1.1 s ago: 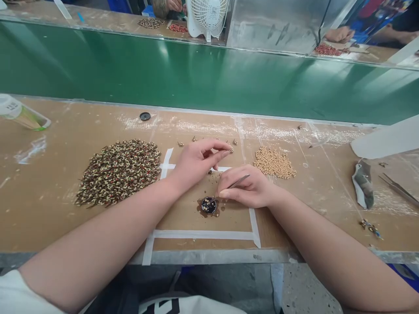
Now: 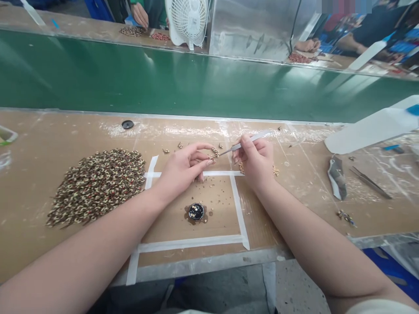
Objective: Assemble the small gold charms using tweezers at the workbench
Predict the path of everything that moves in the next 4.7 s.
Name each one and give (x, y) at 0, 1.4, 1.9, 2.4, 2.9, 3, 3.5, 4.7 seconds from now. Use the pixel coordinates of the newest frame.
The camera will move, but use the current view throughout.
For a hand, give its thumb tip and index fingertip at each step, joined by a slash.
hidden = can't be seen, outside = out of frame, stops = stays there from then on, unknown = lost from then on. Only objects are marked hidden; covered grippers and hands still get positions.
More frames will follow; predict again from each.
metal tweezers: (244, 143) (235, 152) (251, 139) (248, 143) (253, 148) (250, 153) (247, 146) (245, 146)
left hand: (213, 162)/(213, 151) (217, 163)/(211, 158) (211, 157)/(209, 152) (208, 157)/(206, 151) (213, 162)/(216, 167) (217, 161)/(215, 170) (217, 155)/(209, 167) (218, 158)/(210, 171)
right hand: (242, 134)/(234, 149) (223, 151)/(221, 164) (244, 133)/(237, 147) (239, 141)/(252, 154) (248, 143)/(237, 156) (245, 148)/(234, 158) (220, 156)/(221, 151) (227, 152)/(226, 157)

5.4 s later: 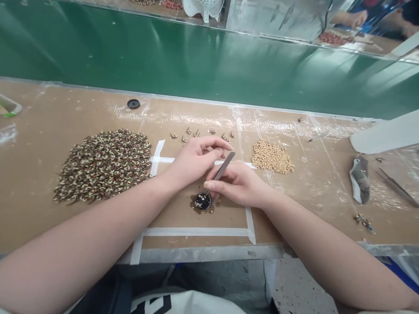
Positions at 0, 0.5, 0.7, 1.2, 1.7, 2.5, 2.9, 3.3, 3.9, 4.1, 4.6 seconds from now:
metal tweezers: (221, 172) (221, 173) (256, 142) (257, 132) (258, 131) (255, 132) (256, 132) (263, 129) (267, 121) (278, 117) (264, 125)
left hand: (222, 152)/(232, 153) (223, 149)/(225, 144) (225, 149)/(227, 147) (224, 158)/(230, 145) (226, 157)/(229, 145) (227, 158)/(227, 147) (227, 159)/(227, 148) (231, 159)/(227, 142) (212, 125)/(215, 145) (222, 145)/(208, 167) (223, 142)/(215, 162)
right hand: (201, 188)/(211, 192) (202, 190)/(212, 191) (238, 145)/(237, 159) (245, 127)/(242, 141) (244, 127)/(241, 142) (243, 127)/(240, 143) (243, 127)/(241, 143) (250, 124)/(246, 140) (251, 122)/(251, 133) (261, 122)/(267, 136) (254, 130)/(262, 140)

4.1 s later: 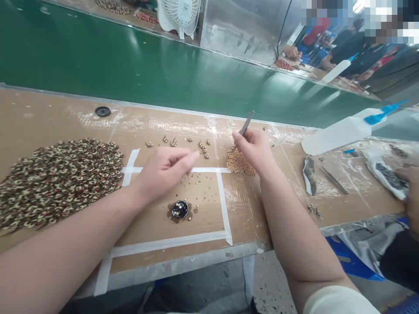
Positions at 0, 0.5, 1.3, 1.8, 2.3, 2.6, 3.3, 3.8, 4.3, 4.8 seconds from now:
metal tweezers: (245, 128) (234, 135) (235, 146) (235, 142) (233, 144) (207, 169) (193, 184) (223, 152) (231, 144) (205, 157)
left hand: (196, 155)/(183, 176) (197, 152)/(191, 171) (207, 156)/(205, 172) (208, 156)/(203, 170) (155, 137)/(149, 146) (115, 147)/(107, 149) (129, 137)/(120, 138) (132, 120)/(125, 121) (137, 148)/(133, 149) (191, 158)/(189, 156)
right hand: (232, 133)/(238, 145) (227, 139)/(234, 149) (218, 151)/(214, 158) (218, 146)/(215, 154) (217, 146)/(214, 159) (188, 185)/(193, 189) (178, 200)/(184, 205) (213, 153)/(211, 168) (229, 135)/(221, 153) (193, 164)/(198, 173)

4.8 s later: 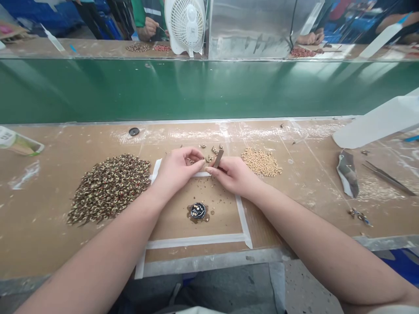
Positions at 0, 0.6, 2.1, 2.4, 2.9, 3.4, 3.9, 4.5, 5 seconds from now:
metal tweezers: (217, 160) (236, 144) (234, 145) (234, 146) (235, 144) (260, 127) (251, 131) (251, 147) (246, 152)
small gold charm: (205, 163) (213, 164) (214, 165) (213, 165) (214, 160) (207, 154) (207, 155) (216, 158) (216, 159)
left hand: (205, 162)/(203, 161) (214, 167)/(211, 163) (213, 167)/(206, 162) (212, 167)/(206, 162) (213, 159)/(208, 155) (206, 150)/(207, 158) (204, 153)/(207, 161) (214, 156)/(219, 166) (217, 158)/(213, 170)
right hand: (206, 168)/(213, 176) (221, 143)/(223, 155) (219, 144)/(222, 156) (218, 145)/(222, 157) (219, 144)/(224, 156) (245, 129)/(248, 142) (241, 136)/(249, 147) (232, 150)/(228, 156) (225, 158)/(222, 163)

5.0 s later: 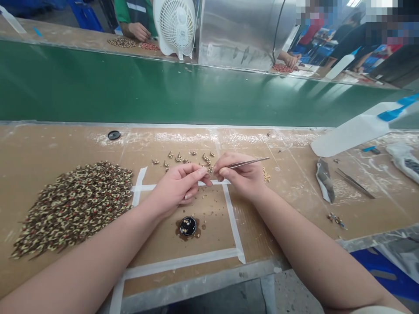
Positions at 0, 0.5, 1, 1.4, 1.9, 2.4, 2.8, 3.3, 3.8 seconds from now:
metal tweezers: (241, 164) (242, 166) (238, 160) (237, 162) (238, 163) (235, 161) (230, 166) (210, 196) (205, 201)
left hand: (210, 169)/(205, 181) (209, 170)/(207, 182) (206, 168)/(205, 179) (206, 168)/(205, 180) (205, 169)/(204, 181) (159, 168)/(157, 171) (127, 172)/(130, 176) (198, 168)/(195, 171) (200, 167)/(200, 167)
right hand: (219, 170)/(215, 175) (217, 172)/(215, 176) (218, 165)/(216, 171) (217, 165)/(215, 171) (215, 167)/(214, 173) (217, 167)/(216, 175) (211, 173)/(213, 184) (191, 220)/(199, 221) (187, 226)/(195, 226)

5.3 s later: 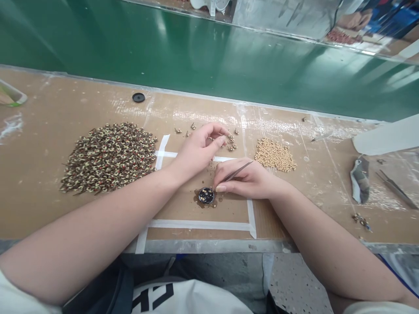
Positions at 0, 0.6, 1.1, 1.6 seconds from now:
metal tweezers: (234, 174) (235, 173) (234, 174) (279, 153)
left hand: (223, 139)/(228, 136) (226, 141)/(230, 142) (227, 147)/(232, 147) (202, 114)/(233, 117)
right hand: (215, 192)/(216, 193) (215, 193)/(218, 194) (216, 191)/(219, 195) (237, 157)/(230, 166)

